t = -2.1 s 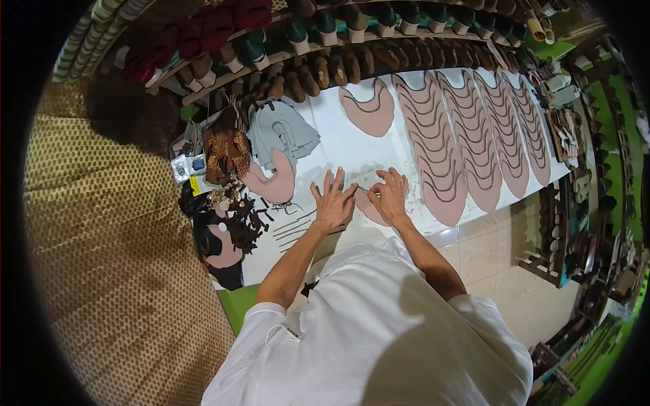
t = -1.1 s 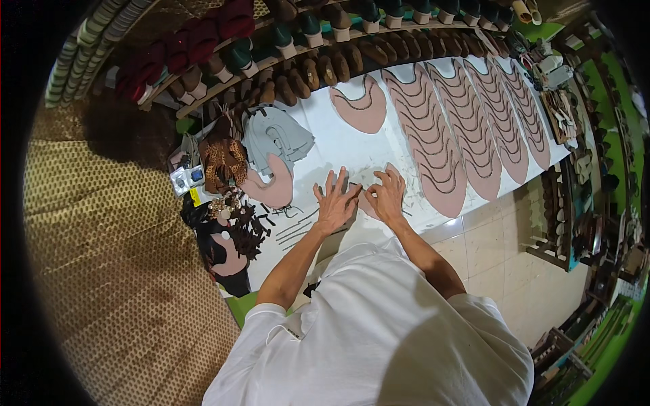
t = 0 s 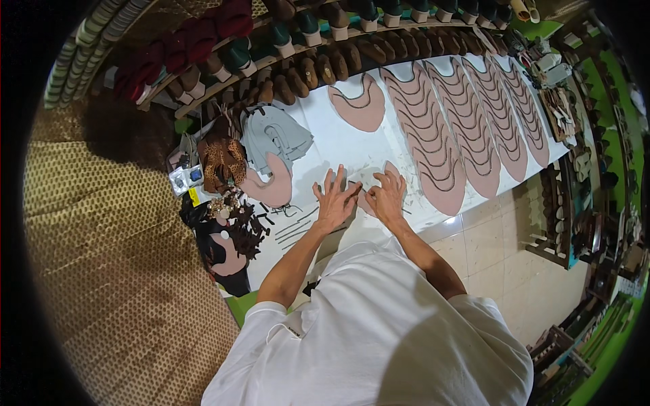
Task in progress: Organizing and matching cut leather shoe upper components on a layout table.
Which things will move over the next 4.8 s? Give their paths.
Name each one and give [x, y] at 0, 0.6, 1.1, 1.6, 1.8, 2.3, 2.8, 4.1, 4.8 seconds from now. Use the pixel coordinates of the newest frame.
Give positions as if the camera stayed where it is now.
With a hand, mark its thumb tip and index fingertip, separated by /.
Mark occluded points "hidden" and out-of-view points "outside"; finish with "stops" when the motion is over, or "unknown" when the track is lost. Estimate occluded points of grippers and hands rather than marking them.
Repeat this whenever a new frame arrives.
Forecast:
pink U-shaped leather shoe upper: [366, 207] [367, 207] [371, 208] [368, 208] [368, 209] [371, 211] [376, 210] stops
left hand: [353, 199]/[360, 186] [357, 203]/[363, 191] [360, 204]/[363, 191] [360, 203]/[364, 190] [359, 206]/[365, 194] [365, 208]/[369, 194] [364, 209]/[366, 194] [364, 213]/[368, 193] [367, 213]/[372, 194]
right hand: [369, 195]/[372, 195] [367, 197]/[371, 195] [373, 196]/[376, 195] [372, 198]/[374, 197] [372, 197]/[374, 197] [372, 199]/[375, 196] [382, 202]/[383, 197] [382, 195]/[382, 193] [382, 194]/[382, 191]

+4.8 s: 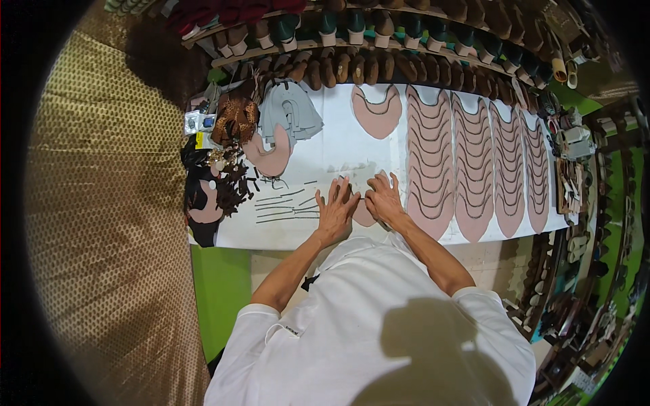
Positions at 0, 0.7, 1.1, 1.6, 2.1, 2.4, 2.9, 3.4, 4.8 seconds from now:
thin black reinforcing strip: [362, 198] [365, 197] [367, 198] [367, 197] [368, 198] [369, 198] [371, 196] [371, 196] [375, 192]
left hand: [348, 212]/[359, 196] [358, 213]/[360, 198] [358, 213]/[360, 198] [357, 213]/[361, 198] [358, 212]/[365, 199] [358, 215]/[367, 199] [360, 215]/[370, 196] stops
right hand: [368, 199]/[369, 198] [372, 211]/[377, 207] [379, 199]/[381, 197] [378, 199]/[381, 197] [379, 197]/[382, 195] [379, 197]/[382, 195] [376, 198]/[382, 196] [380, 195]/[382, 193] [380, 189]/[381, 187]

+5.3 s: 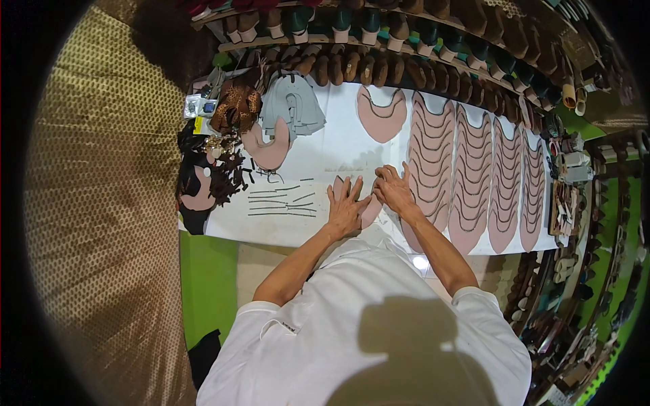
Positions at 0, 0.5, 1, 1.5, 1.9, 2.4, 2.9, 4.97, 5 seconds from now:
thin black reinforcing strip: [372, 195] [373, 193] [372, 192] [373, 190] [373, 188] [374, 185] [375, 183] [359, 200] [359, 200]
left hand: [356, 218]/[370, 198] [356, 217]/[372, 195] [356, 218]/[372, 195] [356, 219]/[372, 192] [356, 219]/[372, 192] [356, 218]/[373, 187] [356, 218]/[374, 184] [350, 216]/[349, 198] [350, 217]/[349, 199]
right hand: [376, 190]/[378, 189] [376, 189]/[378, 188] [376, 187]/[377, 184] [377, 185]/[379, 183] [377, 184]/[379, 181] [378, 183]/[381, 179] [378, 182]/[382, 180] [372, 207]/[368, 197] [371, 208]/[366, 198]

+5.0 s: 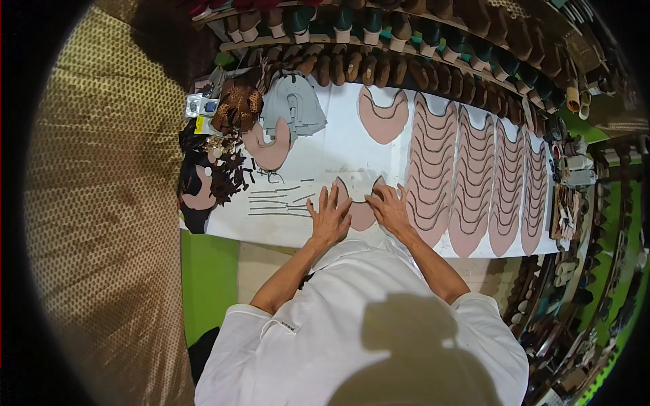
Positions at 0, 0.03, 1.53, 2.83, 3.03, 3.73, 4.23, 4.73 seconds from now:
pink U-shaped leather shoe upper: [361, 215] [360, 216] [402, 261] [457, 252] [456, 252] [465, 253] [465, 253] hidden
thin black reinforcing strip: [360, 202] [359, 202] [403, 249] [458, 241] [456, 241] [466, 243] [466, 243] hidden
left hand: [350, 218]/[349, 200] [350, 218]/[349, 200] [382, 236]/[376, 233] [434, 228]/[430, 225] [432, 229]/[428, 225] [359, 237]/[354, 227] [289, 235]/[284, 226] [270, 205]/[264, 195]
right hand: [372, 208]/[368, 199] [371, 209]/[367, 200] [429, 245]/[431, 245] [476, 237]/[477, 236] [474, 237]/[477, 233] [400, 228]/[402, 219] [314, 205]/[317, 200] [281, 169]/[283, 165]

